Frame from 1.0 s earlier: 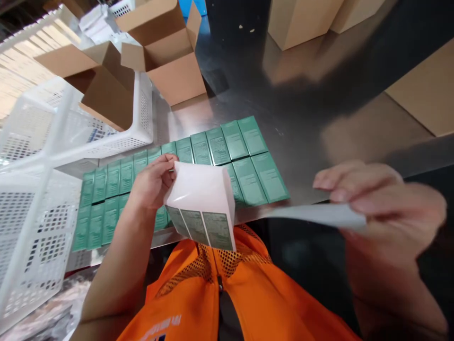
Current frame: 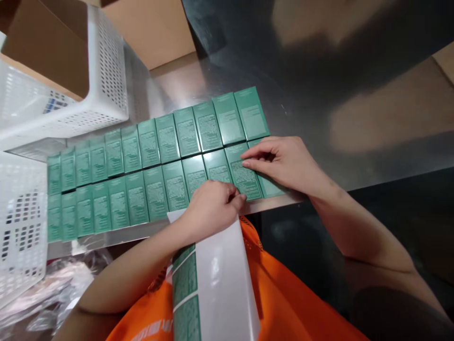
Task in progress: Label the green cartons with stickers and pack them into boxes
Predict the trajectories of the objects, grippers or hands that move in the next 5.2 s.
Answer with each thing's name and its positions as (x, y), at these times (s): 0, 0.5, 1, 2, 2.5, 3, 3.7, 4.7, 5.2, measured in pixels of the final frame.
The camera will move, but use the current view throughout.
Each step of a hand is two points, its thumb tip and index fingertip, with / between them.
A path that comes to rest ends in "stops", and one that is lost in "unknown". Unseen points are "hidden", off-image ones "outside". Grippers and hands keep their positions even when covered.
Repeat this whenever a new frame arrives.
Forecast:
white sticker backing sheet: (216, 279) (223, 281) (191, 199) (171, 221) (185, 212) (154, 206) (192, 196) (180, 190) (178, 207)
green label sticker: (187, 320) (195, 320) (208, 230) (215, 180) (216, 179) (234, 111) (232, 123) (231, 119) (228, 118)
green label sticker: (184, 281) (189, 279) (169, 229) (163, 191) (179, 182) (161, 177) (213, 172) (201, 162) (170, 156)
green label sticker: (183, 256) (185, 254) (156, 215) (128, 185) (152, 173) (175, 149) (218, 154) (195, 140) (164, 146)
left hand: (242, 195)/(234, 211) (241, 194)/(235, 210) (129, 116)/(145, 150) (144, 177)/(139, 186) (147, 155)/(144, 158) (188, 121)/(186, 138) (230, 133)/(223, 147) (195, 109)/(193, 126) (132, 107)/(139, 107)
right hand: (242, 162)/(240, 160) (242, 162)/(241, 155) (217, 248)/(231, 170) (220, 176)/(213, 168) (238, 186)/(226, 195) (240, 74)/(243, 71) (232, 104)/(230, 101) (231, 100)/(233, 79) (188, 137)/(189, 136)

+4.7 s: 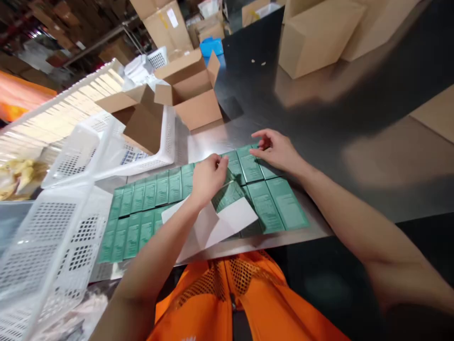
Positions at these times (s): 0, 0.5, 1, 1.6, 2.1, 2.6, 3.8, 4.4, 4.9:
white sticker backing sheet: (211, 220) (215, 232) (239, 261) (270, 300) (274, 301) (274, 301) (239, 280) (240, 238) (245, 221)
green label sticker: (231, 197) (223, 188) (304, 217) (290, 203) stops
green label sticker: (224, 180) (206, 185) (238, 211) (280, 245) (278, 247) (280, 246) (230, 219) (237, 192) (257, 167)
left hand: (226, 159)/(223, 170) (192, 162)/(195, 161) unknown
right hand: (249, 153)/(250, 140) (226, 181)/(227, 180) (306, 193)/(308, 188) (289, 189)/(289, 184) (285, 192)/(285, 189) (281, 192)/(283, 189) (279, 200)/(282, 182) (248, 184)/(247, 186) (241, 198)/(235, 206)

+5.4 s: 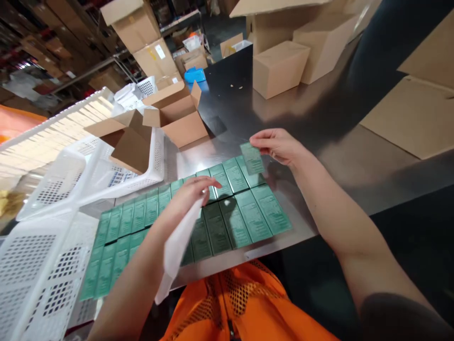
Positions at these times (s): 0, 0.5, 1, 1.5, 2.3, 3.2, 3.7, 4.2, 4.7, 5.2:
white sticker backing sheet: (179, 244) (233, 231) (237, 237) (237, 234) (236, 233) outside outside hidden hidden hidden
green label sticker: (252, 158) (254, 166) (253, 170) (253, 171) (251, 170) hidden hidden hidden hidden hidden
pair of green cartons: (99, 246) (99, 246) (99, 246) (99, 246) (99, 246) (99, 246) (99, 246) (99, 246) (97, 251) (106, 241)
left hand: (216, 178)/(218, 185) (254, 173)/(250, 185) (253, 181)/(251, 192) stops
right hand: (248, 143)/(253, 140) (248, 151)/(252, 148) (247, 162)/(250, 147) stops

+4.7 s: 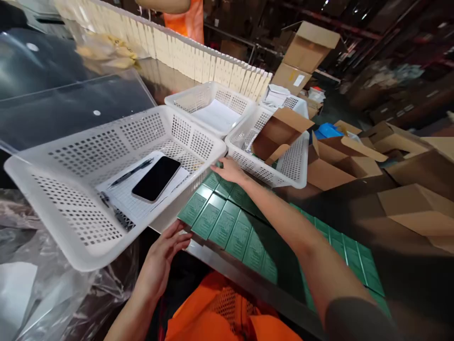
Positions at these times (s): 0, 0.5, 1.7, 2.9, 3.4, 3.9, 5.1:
pair of green cartons: (201, 190) (216, 192) (215, 188) stops
pair of green cartons: (216, 196) (216, 196) (229, 198) (225, 193) stops
pair of green cartons: (231, 205) (231, 205) (231, 205) (235, 201) (235, 199) (239, 198) (239, 198)
pair of green cartons: (246, 214) (246, 214) (246, 214) (246, 214) (246, 214) (260, 221) (246, 205)
pair of green cartons: (262, 224) (262, 224) (262, 224) (262, 224) (262, 224) (262, 224) (273, 232)
left hand: (182, 230)/(182, 221) (200, 238)/(197, 226) (225, 269)/(215, 238) (242, 288)/(214, 244) (232, 279)/(211, 243) (235, 281)/(245, 268) (256, 292)/(268, 290)
right hand: (212, 165)/(217, 164) (223, 171)/(228, 168) (239, 195)/(242, 171) (243, 200)/(248, 175) (233, 209)/(249, 166) (259, 207)/(262, 190) (270, 216)/(269, 195)

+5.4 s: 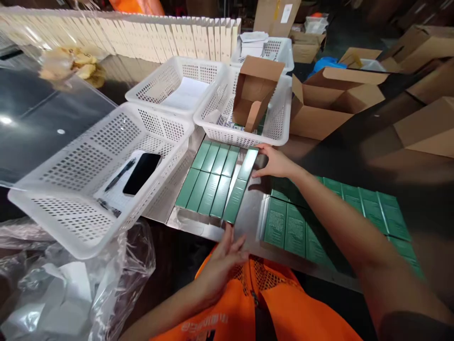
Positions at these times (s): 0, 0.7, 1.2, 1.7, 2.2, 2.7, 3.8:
pair of green cartons: (241, 182) (234, 199) stops
pair of green cartons: (279, 200) (279, 200) (280, 199) (259, 193) (248, 190) (259, 208) (259, 208)
pair of green cartons: (297, 206) (297, 206) (297, 206) (297, 206) (297, 206) (297, 206) (256, 194)
left hand: (246, 255)/(234, 221) (222, 260)/(229, 229) (293, 164)/(286, 167) (263, 163)/(260, 154) (255, 175)/(254, 160) (277, 164)/(279, 158) (267, 168)/(261, 160)

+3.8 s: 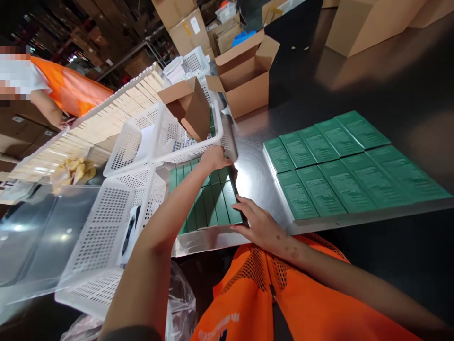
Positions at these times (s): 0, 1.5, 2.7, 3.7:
pair of green cartons: (229, 189) (232, 198) stops
pair of green cartons: (286, 172) (286, 172) (238, 191) (238, 191)
left hand: (229, 161)/(224, 156) (267, 141)/(272, 141) (264, 145)/(258, 135) (266, 141)/(257, 131)
right hand: (234, 224)/(231, 207) (301, 213)/(285, 213) (299, 221)/(278, 202) (304, 217)/(279, 200)

